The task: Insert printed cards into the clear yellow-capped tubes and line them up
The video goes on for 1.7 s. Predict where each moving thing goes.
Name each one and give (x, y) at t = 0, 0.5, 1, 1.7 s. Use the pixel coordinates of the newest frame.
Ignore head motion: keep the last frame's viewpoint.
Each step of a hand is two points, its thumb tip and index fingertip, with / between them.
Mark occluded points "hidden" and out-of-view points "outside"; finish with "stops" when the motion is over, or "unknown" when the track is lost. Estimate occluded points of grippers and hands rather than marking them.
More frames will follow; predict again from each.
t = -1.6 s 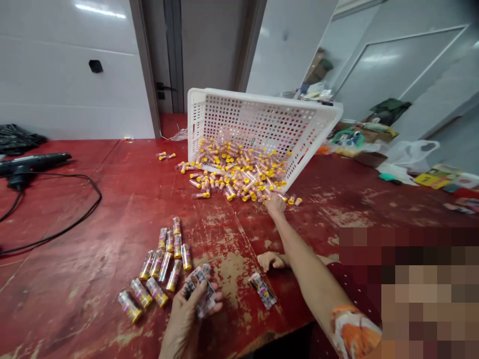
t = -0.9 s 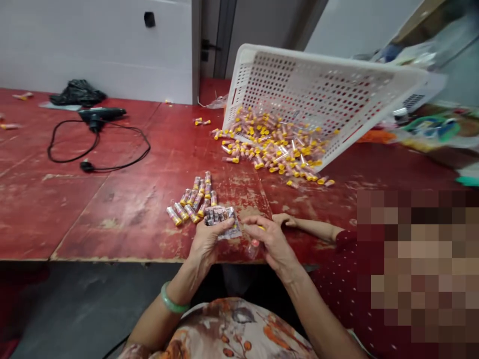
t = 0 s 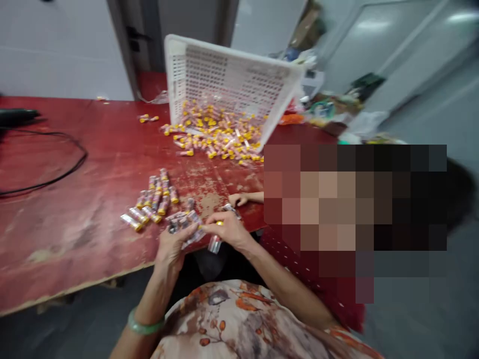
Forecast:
stack of printed cards: (184, 225) (177, 237) (183, 234) (190, 232)
clear yellow-capped tube: (216, 236) (223, 243) (229, 245) (220, 245)
left hand: (246, 225)/(238, 219) (238, 221)/(231, 217) (243, 215)/(238, 215) (252, 221)/(247, 222)
right hand: (251, 230)/(254, 233) (267, 236)/(262, 229) (273, 238)/(268, 227) (262, 242)/(262, 233)

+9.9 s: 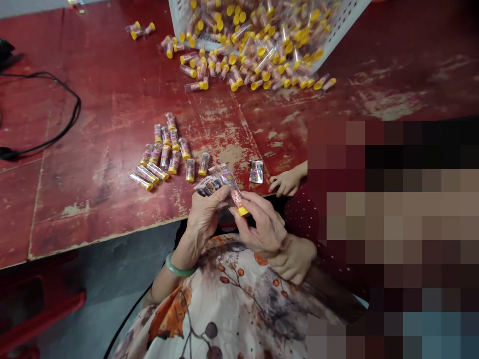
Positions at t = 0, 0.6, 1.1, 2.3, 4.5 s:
stack of printed cards: (212, 185) (225, 190) (220, 197) (171, 198) (248, 148)
clear yellow-capped tube: (237, 197) (242, 180) (240, 187) (177, 189) (216, 145)
left hand: (277, 190)/(270, 184) (286, 197)/(277, 191) (289, 203)/(281, 196) (241, 191)/(238, 193) (288, 156)/(282, 164)
right hand: (284, 209)/(287, 201) (294, 208)/(294, 202) (298, 208)/(292, 207) (290, 201)/(287, 193) (375, 115)/(372, 121)

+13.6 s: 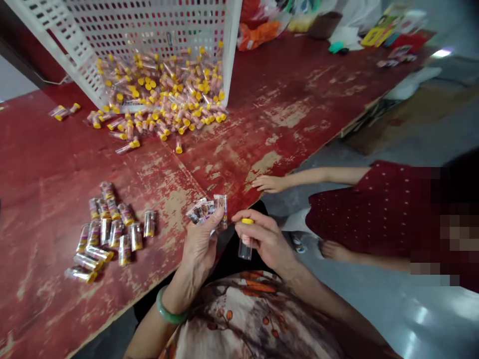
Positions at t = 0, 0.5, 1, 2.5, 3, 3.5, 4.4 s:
stack of printed cards: (205, 212) (221, 207) (212, 215) (196, 236) (173, 256) (153, 294) (156, 276)
clear yellow-capped tube: (245, 238) (256, 222) (258, 235) (236, 253) (205, 259) (178, 267) (167, 259)
left hand: (270, 213)/(261, 210) (279, 207)/(273, 206) (272, 205)/(268, 209) (252, 213)/(252, 214) (237, 231)/(239, 227) (222, 257)/(221, 247) (212, 236)/(217, 236)
right hand: (284, 229)/(280, 226) (292, 218)/(288, 215) (305, 238)/(308, 227) (278, 244)/(283, 239) (259, 254)/(251, 244) (232, 253)/(228, 248) (225, 235)/(213, 238)

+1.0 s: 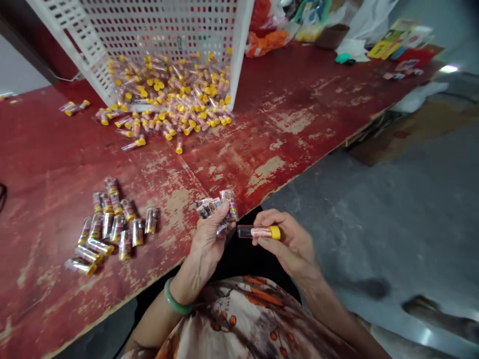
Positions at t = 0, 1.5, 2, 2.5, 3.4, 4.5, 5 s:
stack of printed cards: (216, 210) (199, 230) (177, 248) (156, 283) (158, 266) (82, 321) outside
clear yellow-capped tube: (259, 232) (238, 248) (207, 252) (181, 258) (169, 251) (78, 328) hidden
left hand: (274, 204)/(270, 208) (254, 211)/(254, 212) (240, 228)/(241, 223) (224, 251)/(223, 242) (214, 231)/(219, 232) (156, 260)/(158, 246) (115, 323)/(132, 284)
right hand: (305, 238)/(308, 227) (279, 242)/(284, 237) (259, 251)/(252, 240) (233, 248)/(230, 244) (226, 231)/(215, 233) (201, 215)/(207, 208) unknown

